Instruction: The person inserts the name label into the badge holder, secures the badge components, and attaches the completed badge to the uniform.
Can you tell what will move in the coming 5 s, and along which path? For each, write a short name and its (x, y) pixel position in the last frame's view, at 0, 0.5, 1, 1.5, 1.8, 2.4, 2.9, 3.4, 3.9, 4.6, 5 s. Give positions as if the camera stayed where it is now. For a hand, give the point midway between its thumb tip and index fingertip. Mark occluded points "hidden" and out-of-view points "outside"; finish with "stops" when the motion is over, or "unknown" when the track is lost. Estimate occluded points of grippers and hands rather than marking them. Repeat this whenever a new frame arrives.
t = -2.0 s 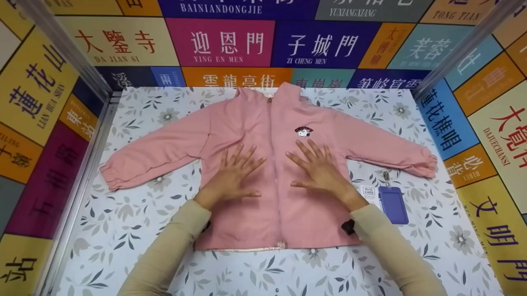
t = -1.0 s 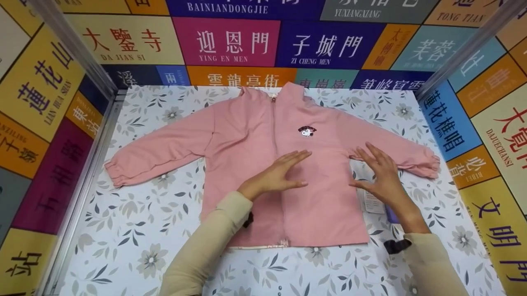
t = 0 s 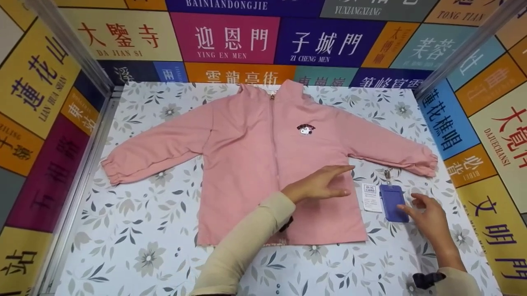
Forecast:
blue badge holder with clear window: (394, 203) (394, 203) (395, 203) (395, 203) (396, 202) (397, 203) (400, 203) (395, 197) (365, 187) (319, 175) (303, 171)
metal badge clip: (387, 174) (387, 174) (388, 174) (388, 174) (388, 174) (388, 175) (388, 175) (386, 168) (355, 156) (310, 143) (298, 137)
left hand: (357, 175) (369, 183) (371, 185) (376, 186) (378, 187) (379, 187) (380, 187) (372, 179) (339, 164) (311, 157) (297, 151)
right hand: (410, 195) (407, 210) (406, 212) (406, 212) (407, 212) (413, 209) (417, 209) (412, 203) (380, 192) (333, 180) (317, 178)

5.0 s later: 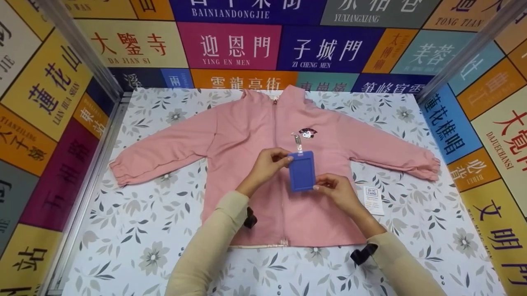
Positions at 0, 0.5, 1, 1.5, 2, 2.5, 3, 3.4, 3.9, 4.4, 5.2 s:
blue badge holder with clear window: (302, 171) (284, 167) (275, 163) stops
metal badge clip: (298, 140) (281, 135) (272, 132) (272, 133) (270, 131) (274, 132) (281, 137) (284, 141) stops
left hand: (298, 154) (281, 149) (271, 146) (271, 146) (270, 146) (271, 146) (277, 149) stops
right hand: (318, 181) (300, 177) (291, 173) (291, 174) (291, 170) (294, 152) (290, 144) stops

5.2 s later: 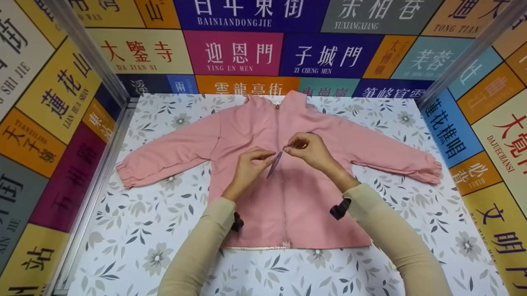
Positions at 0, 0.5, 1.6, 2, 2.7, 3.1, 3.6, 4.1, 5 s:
blue badge holder with clear window: (274, 164) (272, 166) (272, 171) (269, 174) (270, 173) (271, 168) (273, 167) (271, 166) (277, 163)

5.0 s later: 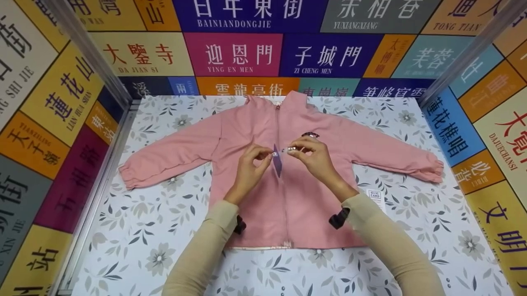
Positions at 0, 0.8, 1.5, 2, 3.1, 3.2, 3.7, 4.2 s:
metal badge clip: (291, 150) (291, 149) (287, 148) (288, 149) (302, 152) (302, 152) (303, 154) (305, 159)
left hand: (277, 150) (272, 156) (278, 166) (279, 168) (265, 161) stops
right hand: (294, 146) (293, 146) (290, 145) (290, 145) (305, 148) (305, 148) (305, 150) (308, 155)

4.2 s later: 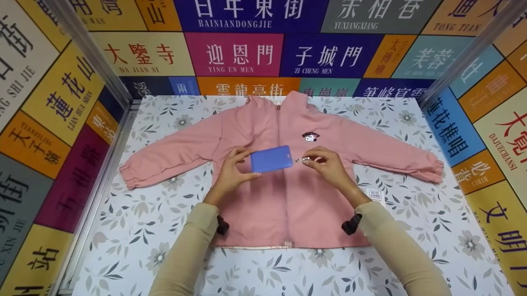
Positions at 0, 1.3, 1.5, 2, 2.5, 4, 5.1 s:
blue badge holder with clear window: (271, 160) (278, 179) stops
metal badge clip: (306, 159) (312, 167) (312, 168) (312, 168) (311, 168) hidden hidden
blue badge back cover: (271, 160) (278, 179) (278, 179) (279, 180) (279, 180) (279, 179) (284, 182)
left hand: (264, 159) (269, 177) stops
right hand: (308, 155) (315, 164) (316, 164) (316, 164) (317, 160) (296, 177) (300, 180)

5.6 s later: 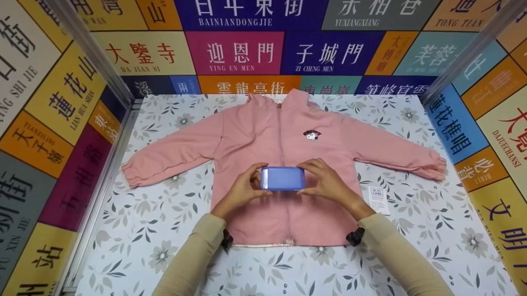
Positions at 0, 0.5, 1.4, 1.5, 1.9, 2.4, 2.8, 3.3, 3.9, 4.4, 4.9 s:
blue badge holder with clear window: (281, 178) (280, 179) (279, 177) (278, 177) (278, 177) (277, 177) (275, 177) (273, 176) (269, 177) stops
blue badge back cover: (286, 178) (286, 178) (288, 177) (288, 177) (289, 176) (291, 176) (294, 176) (297, 176) (301, 175) (306, 175) (311, 181)
left hand: (274, 175) (273, 176) (272, 175) (272, 175) (270, 174) (269, 174) (269, 174) (267, 173) (264, 173) stops
right hand: (302, 176) (302, 176) (304, 174) (304, 174) (306, 173) (309, 173) (311, 173) (314, 172) (319, 172) (324, 172) (329, 178)

